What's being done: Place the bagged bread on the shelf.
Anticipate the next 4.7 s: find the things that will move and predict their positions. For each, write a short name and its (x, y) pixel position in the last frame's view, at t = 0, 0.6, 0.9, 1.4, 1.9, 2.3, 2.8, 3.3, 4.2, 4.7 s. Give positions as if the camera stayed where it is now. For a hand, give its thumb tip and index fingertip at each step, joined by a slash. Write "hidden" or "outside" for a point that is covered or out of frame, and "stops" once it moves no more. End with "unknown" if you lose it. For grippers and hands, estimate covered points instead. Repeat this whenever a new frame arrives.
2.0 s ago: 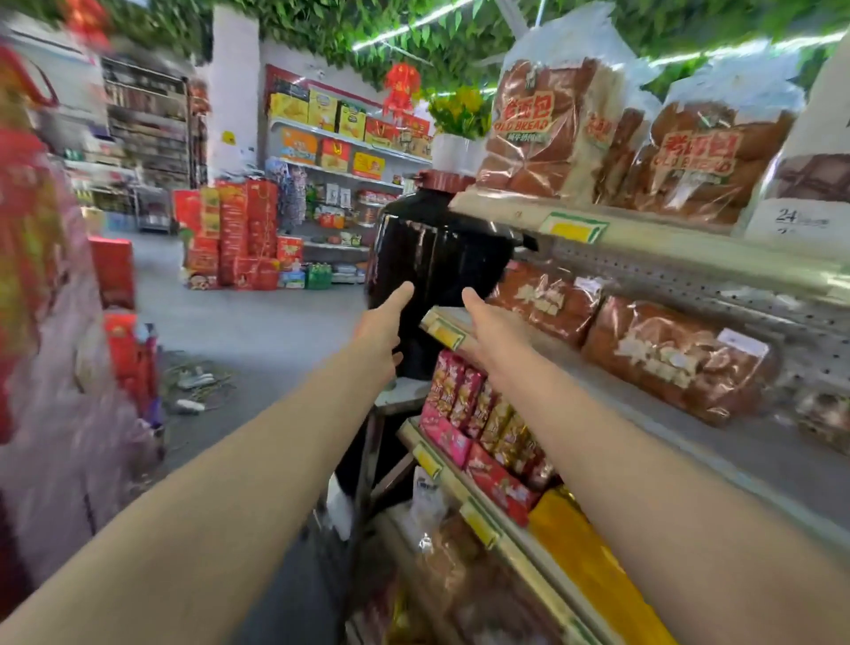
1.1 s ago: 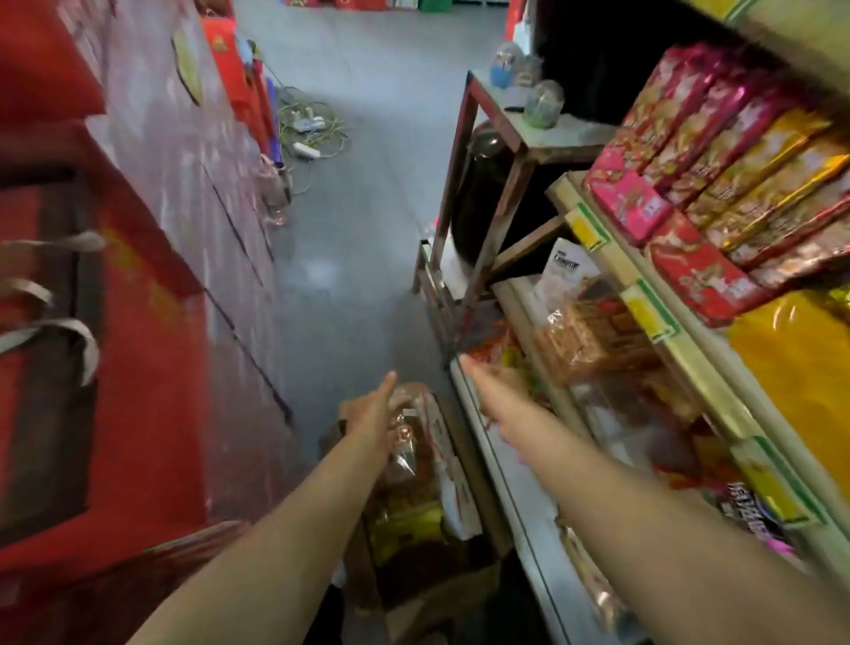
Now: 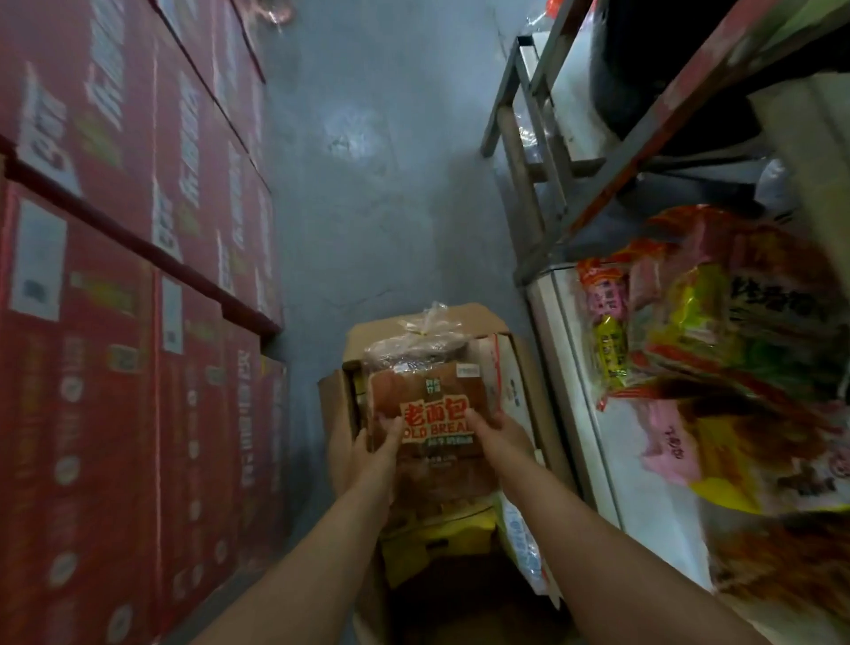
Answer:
clear bag of Old Bread: (433, 426) (431, 429) (452, 436) outside hidden hidden hidden hidden hidden hidden
left hand: (404, 424)/(383, 427) (407, 411)/(388, 414) (425, 401)/(392, 403) unknown
right hand: (462, 406)/(465, 415) (450, 405)/(470, 403) (478, 411)/(487, 421) outside unknown

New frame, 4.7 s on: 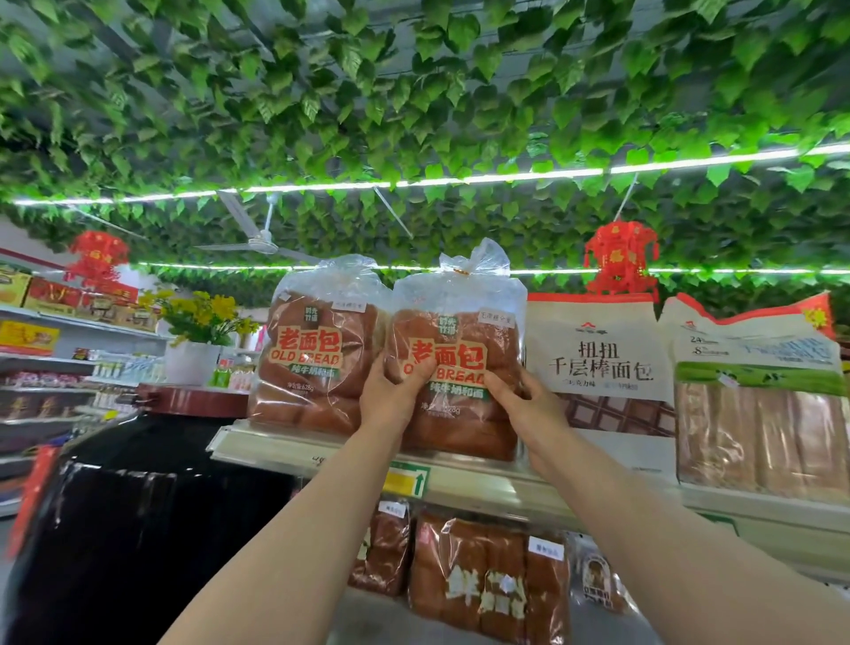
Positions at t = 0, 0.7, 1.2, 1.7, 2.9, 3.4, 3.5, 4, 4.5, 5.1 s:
left hand: (441, 351)/(401, 359) (422, 371)/(381, 369) (423, 375)/(379, 376) (416, 401)/(379, 413) outside outside outside unknown
right hand: (484, 373)/(491, 361) (473, 371)/(487, 363) (472, 376)/(488, 368) (495, 387)/(519, 400) outside outside outside unknown

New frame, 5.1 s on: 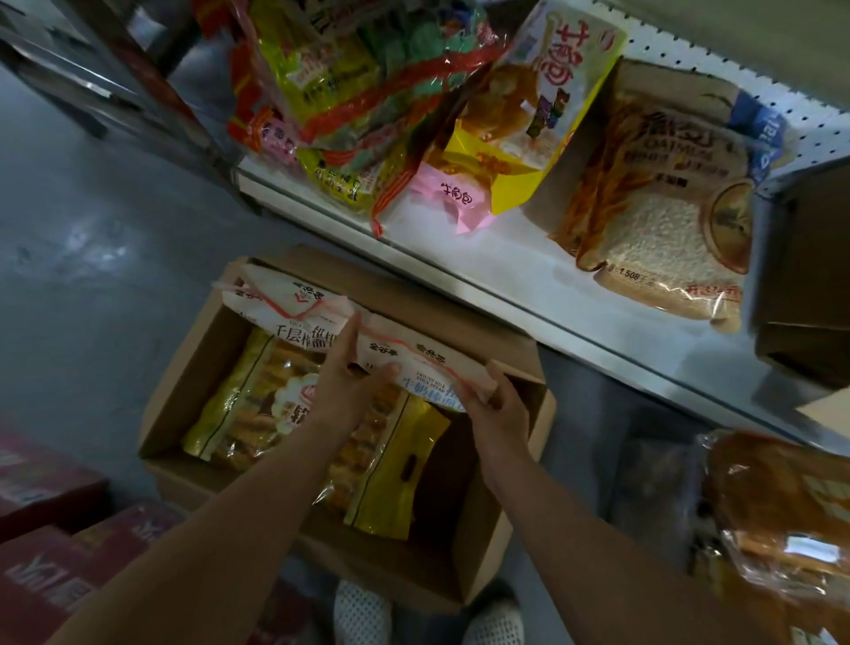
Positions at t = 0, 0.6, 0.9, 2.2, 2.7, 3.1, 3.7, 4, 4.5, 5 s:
white and green pack of milk stick bread: (425, 368) (435, 378) (443, 375) hidden hidden hidden hidden hidden hidden hidden
left hand: (393, 371)/(364, 317) (389, 363)/(379, 335) (391, 352)/(376, 323) unknown
right hand: (454, 381)/(487, 361) (477, 377)/(481, 378) (494, 366)/(496, 372) unknown

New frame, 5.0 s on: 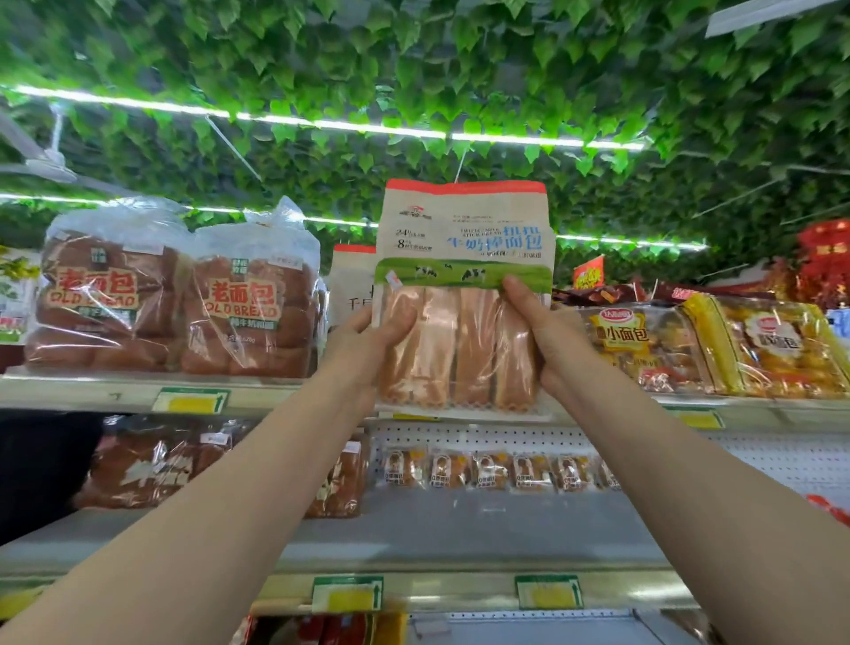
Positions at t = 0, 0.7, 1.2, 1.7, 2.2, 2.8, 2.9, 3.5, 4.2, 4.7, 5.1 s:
white and green pack of milk stick bread: (464, 298) (488, 290) (480, 315) (484, 315) (489, 315) stops
left hand: (419, 306)/(401, 301) (464, 303)/(447, 293) (461, 324)/(448, 314) (464, 326)/(446, 316) (442, 318)/(419, 316) (303, 427)/(291, 432) (285, 470)/(272, 479) outside outside outside outside
right hand: (498, 283)/(505, 294) (525, 313)/(537, 285) (518, 332)/(531, 301) (518, 337)/(522, 318) (534, 316)/(547, 303) (370, 421)/(383, 422) (347, 469)/(358, 469) outside outside outside outside

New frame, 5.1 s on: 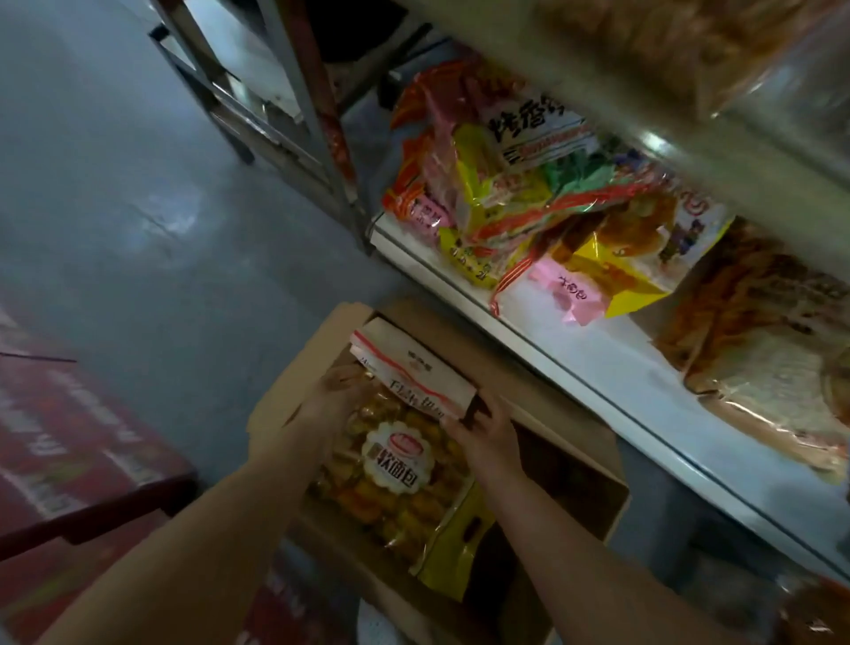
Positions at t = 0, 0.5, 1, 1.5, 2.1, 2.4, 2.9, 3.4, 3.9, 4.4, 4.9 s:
white and brown pack of chocolate stick bread: (413, 372) (415, 372) (424, 384) (439, 400) (626, 551) hidden hidden hidden hidden hidden hidden
left hand: (389, 382)/(373, 372) (382, 345)/(370, 326) (393, 351)/(387, 357) (386, 343)/(385, 359) (425, 333)/(421, 368) unknown
right hand: (434, 414)/(477, 387) (450, 390)/(453, 391) (464, 395)/(460, 408) (514, 370)/(515, 399) outside unknown

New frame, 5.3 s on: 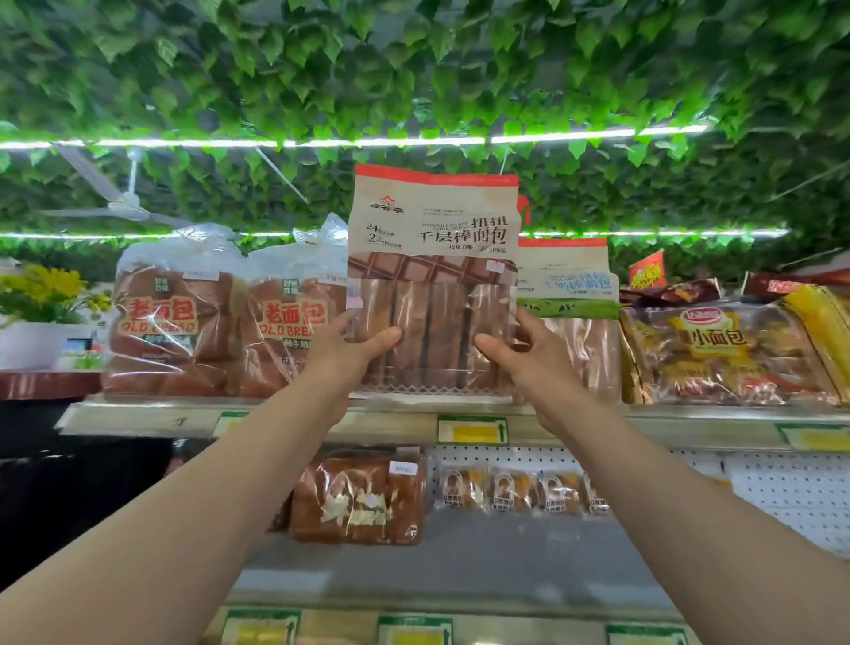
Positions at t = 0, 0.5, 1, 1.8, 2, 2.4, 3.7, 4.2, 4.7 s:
white and brown pack of chocolate stick bread: (432, 285) (434, 296) (426, 309) (426, 316) (428, 318) (427, 317) hidden hidden hidden
left hand: (409, 322)/(362, 302) (400, 338)/(362, 321) (399, 350)/(367, 340) (398, 350)/(374, 354) (401, 347)/(374, 348) (400, 344)/(365, 353) outside outside outside
right hand: (479, 333)/(504, 298) (468, 345)/(501, 308) (463, 352)/(493, 316) (462, 353)/(496, 351) (462, 353)/(494, 351) (468, 354)/(493, 357) outside outside outside

